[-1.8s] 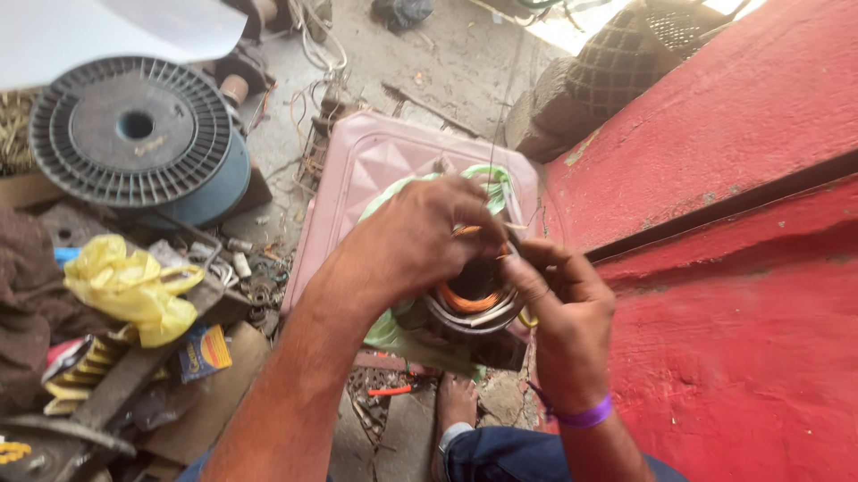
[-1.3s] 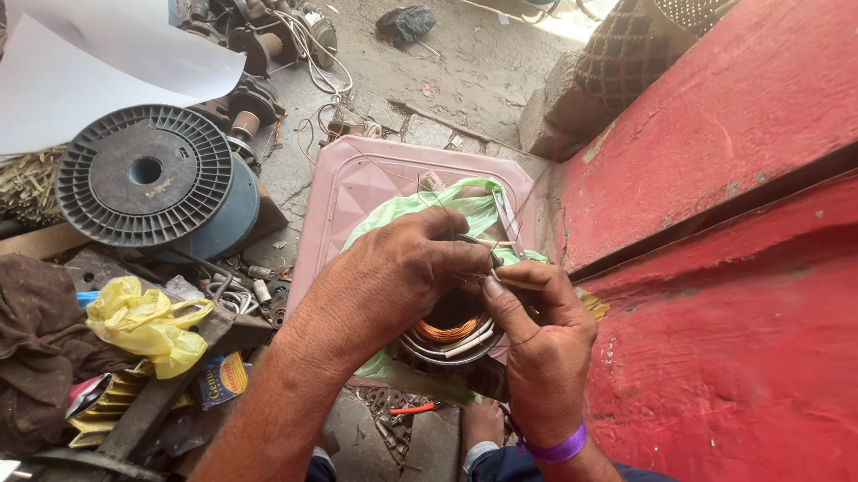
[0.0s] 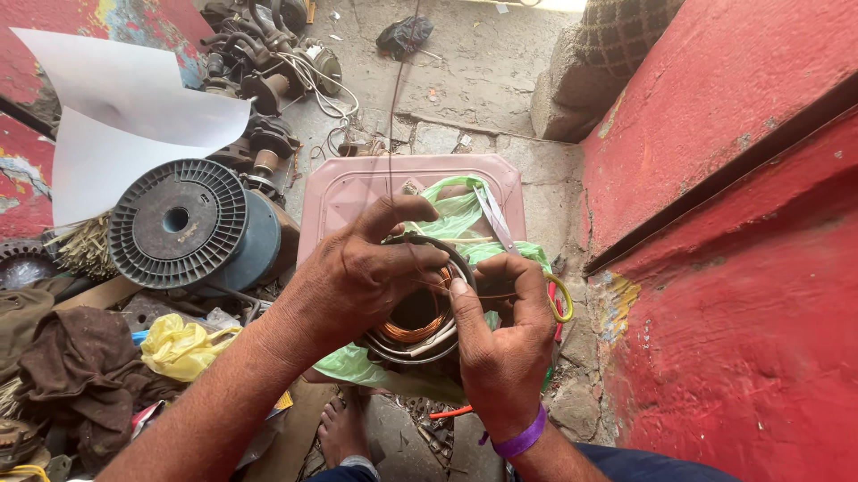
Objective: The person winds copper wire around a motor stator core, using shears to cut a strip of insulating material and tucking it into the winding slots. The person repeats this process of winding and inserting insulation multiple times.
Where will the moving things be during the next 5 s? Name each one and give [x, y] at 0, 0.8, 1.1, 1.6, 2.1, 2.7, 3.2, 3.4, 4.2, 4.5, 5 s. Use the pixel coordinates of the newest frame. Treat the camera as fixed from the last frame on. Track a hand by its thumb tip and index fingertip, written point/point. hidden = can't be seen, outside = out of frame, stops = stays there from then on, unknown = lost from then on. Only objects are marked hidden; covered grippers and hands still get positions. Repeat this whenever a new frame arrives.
black motor stator with copper windings: [416, 311] [421, 309] [413, 302] [404, 314] [402, 313] [424, 287] [430, 321] [429, 343] [448, 339] [446, 348] [412, 342]
thin copper wire strand: [418, 268] [414, 279] [436, 249] [475, 225] [445, 252] [484, 276] [464, 215] [446, 227] [507, 203] [461, 198] [509, 239]
left hand: [433, 286]/[446, 262] [431, 280]/[452, 261] [435, 268]/[438, 243] [425, 266]/[434, 251] [425, 264]/[448, 243] [391, 253]/[411, 225] [417, 271]/[415, 240] [425, 270]/[409, 244] [453, 269]/[436, 218] [440, 237]/[435, 216] [423, 270]/[429, 249]
right hand: [459, 283]/[481, 270] [465, 286]/[478, 281] [460, 294]/[484, 264] [469, 317]/[485, 262] [427, 281]/[474, 236] [440, 272]/[448, 241] [458, 273]/[473, 254] [454, 277]/[468, 254] [483, 278]/[498, 255] [472, 262]/[477, 249] [457, 262]/[460, 233]

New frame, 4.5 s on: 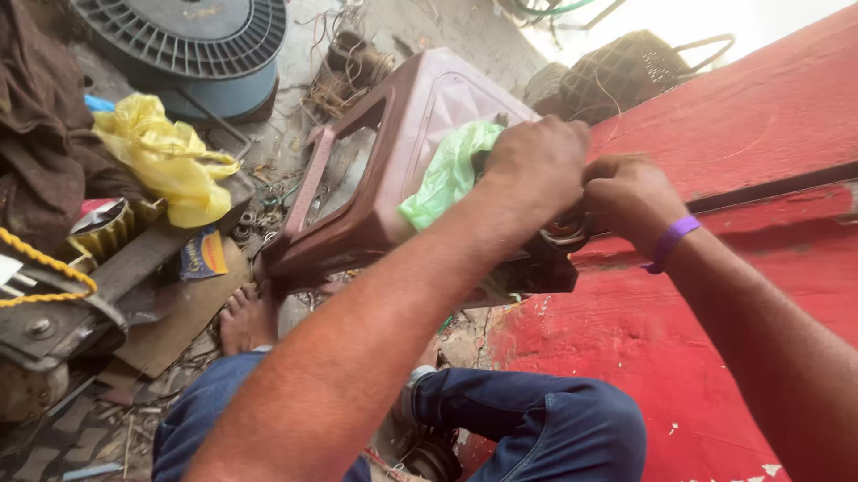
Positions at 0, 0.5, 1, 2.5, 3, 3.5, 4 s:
black motor stator with copper windings: [547, 244] [554, 225] [571, 234] [598, 222] stops
yellow-handled shears: [566, 213] [566, 213] [566, 213] [566, 213] [557, 224] [574, 207] [621, 200]
thin copper wire strand: [603, 141] [651, 181] [582, 172] [545, 109] [532, 142] [573, 163] [424, 307]
left hand: [570, 161]/[567, 144] [566, 178]/[562, 166] [566, 176]/[572, 171] [556, 132]/[526, 124] [562, 179]/[542, 164] [587, 179]/[581, 184] [426, 301]/[417, 292]
right hand: [583, 190]/[570, 185] [608, 181]/[591, 165] [582, 192]/[583, 180] outside [573, 250]/[583, 226] [568, 254]/[575, 222] [602, 231]/[623, 211]

